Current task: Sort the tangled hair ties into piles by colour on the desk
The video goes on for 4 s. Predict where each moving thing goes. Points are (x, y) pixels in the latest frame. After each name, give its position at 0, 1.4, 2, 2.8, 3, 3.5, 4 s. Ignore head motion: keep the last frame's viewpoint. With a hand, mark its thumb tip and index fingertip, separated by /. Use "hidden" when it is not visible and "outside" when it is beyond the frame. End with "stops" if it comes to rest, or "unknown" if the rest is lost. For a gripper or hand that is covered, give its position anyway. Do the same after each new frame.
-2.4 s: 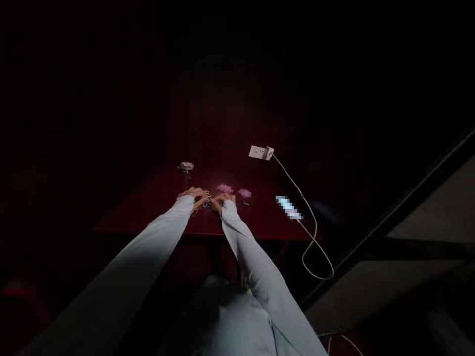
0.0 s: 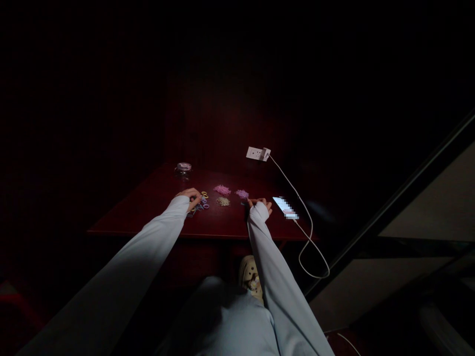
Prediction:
right hand: (249, 199)/(249, 202) (253, 199)/(252, 199) (211, 201)/(211, 200) (200, 206)/(201, 209) (201, 204)/(203, 207) (206, 200)/(205, 203) (205, 200)/(205, 203)

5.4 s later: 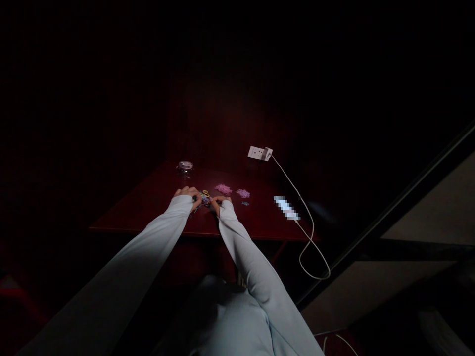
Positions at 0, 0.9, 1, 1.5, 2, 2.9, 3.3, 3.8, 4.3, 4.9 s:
blue hair tie: hidden hidden hidden hidden hidden (211, 199) (216, 198) (218, 198) (213, 199) (244, 202)
left hand: (199, 199)/(198, 201) (204, 197)/(206, 198) (205, 197)/(206, 198) (204, 197)/(205, 199) (204, 198)/(204, 200) (202, 196)/(203, 198) (198, 191)/(199, 193) (194, 190)/(197, 192) (204, 198)/(204, 200) (199, 188)/(199, 198)
right hand: (209, 198)/(208, 201) (208, 196)/(207, 202) (207, 196)/(207, 202) (207, 196)/(207, 202) (208, 197)/(208, 202) (211, 198)/(210, 201) (217, 196)/(216, 201) (221, 196)/(219, 201) (215, 197)/(214, 200) (248, 200)/(247, 202)

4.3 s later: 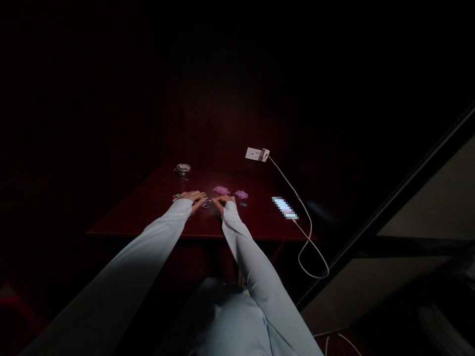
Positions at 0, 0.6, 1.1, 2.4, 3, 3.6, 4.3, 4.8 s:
blue hair tie: (212, 201) (243, 203) (245, 204) hidden hidden hidden hidden hidden
left hand: (203, 200)/(203, 202) (198, 190)/(198, 200) (196, 190)/(198, 200) (200, 195)/(199, 200) (203, 199)/(204, 202) (205, 205)/(204, 207) stops
right hand: (214, 198)/(212, 202) (246, 201)/(246, 203) (249, 200)/(248, 204) (201, 205)/(203, 207) (204, 203)/(203, 205) (209, 207)/(208, 211) unknown

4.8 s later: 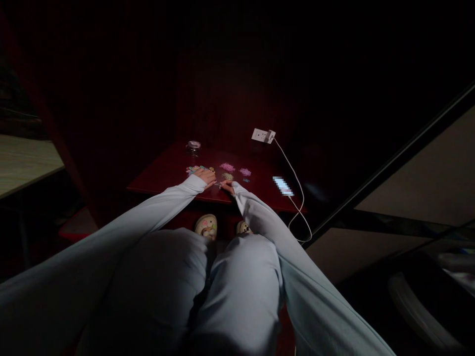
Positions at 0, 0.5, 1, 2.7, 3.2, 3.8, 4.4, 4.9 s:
blue hair tie: (219, 184) (219, 182) (229, 175) hidden (248, 182) hidden hidden hidden
left hand: (213, 181)/(213, 182) (214, 178)/(214, 182) (226, 174)/(227, 177) (224, 175)/(223, 179) (226, 177)/(224, 181) (193, 159)/(201, 165) (207, 161)/(209, 170) (215, 172)/(215, 175)
right hand: (216, 182)/(221, 189) (217, 177)/(220, 185) (227, 172)/(226, 177) unknown

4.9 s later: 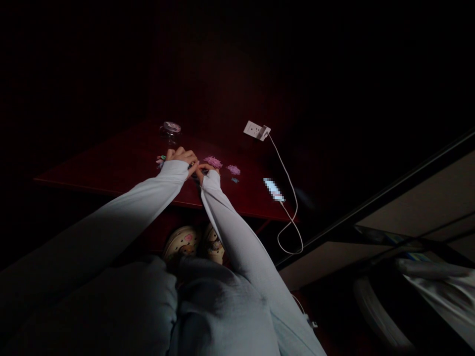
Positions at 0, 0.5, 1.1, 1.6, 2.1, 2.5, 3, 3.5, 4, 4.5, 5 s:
blue hair tie: (197, 166) (198, 167) (202, 167) (241, 178) (239, 179) (239, 180) hidden hidden hidden hidden hidden
left hand: (196, 163)/(196, 167) (196, 160)/(194, 164) (197, 162)/(194, 167) (195, 161)/(189, 168) (193, 160)/(189, 167) (194, 158)/(190, 166) (175, 145)/(180, 154) (184, 149)/(187, 160) (195, 161)/(196, 164) (196, 161)/(193, 167) (196, 162)/(194, 167)
right hand: (197, 168)/(195, 170) (198, 165)/(195, 165) (202, 164)/(200, 170) (248, 173)/(247, 176) (240, 177)/(242, 178) (243, 175)/(243, 177) (197, 169)/(199, 167) (184, 173)/(187, 174) (196, 168)/(195, 171) (199, 166)/(197, 169) (198, 164)/(197, 169)

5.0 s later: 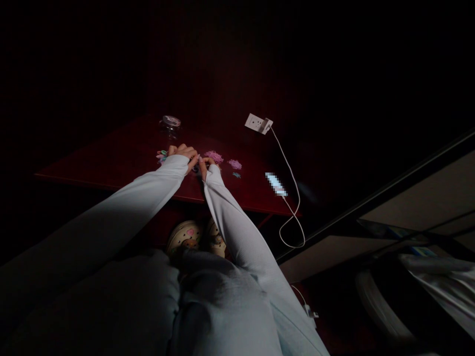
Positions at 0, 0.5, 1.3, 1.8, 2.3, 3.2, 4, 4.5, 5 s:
blue hair tie: (200, 161) (198, 162) (201, 163) (200, 162) (204, 164) (235, 172) (236, 174) hidden hidden
left hand: (197, 156)/(195, 161) (195, 155)/(192, 161) (199, 159)/(198, 162) (198, 158)/(197, 161) (193, 157)/(192, 161) (195, 155)/(193, 162) (148, 134)/(164, 143) (152, 132)/(166, 142) (174, 138)/(180, 150)
right hand: (199, 158)/(198, 163) (197, 156)/(196, 166) (197, 159)/(196, 166) (199, 160)/(197, 166) (202, 160)/(203, 166) (239, 165)/(237, 169) (244, 168)/(243, 170) (190, 167)/(189, 164) (180, 169)/(184, 168)

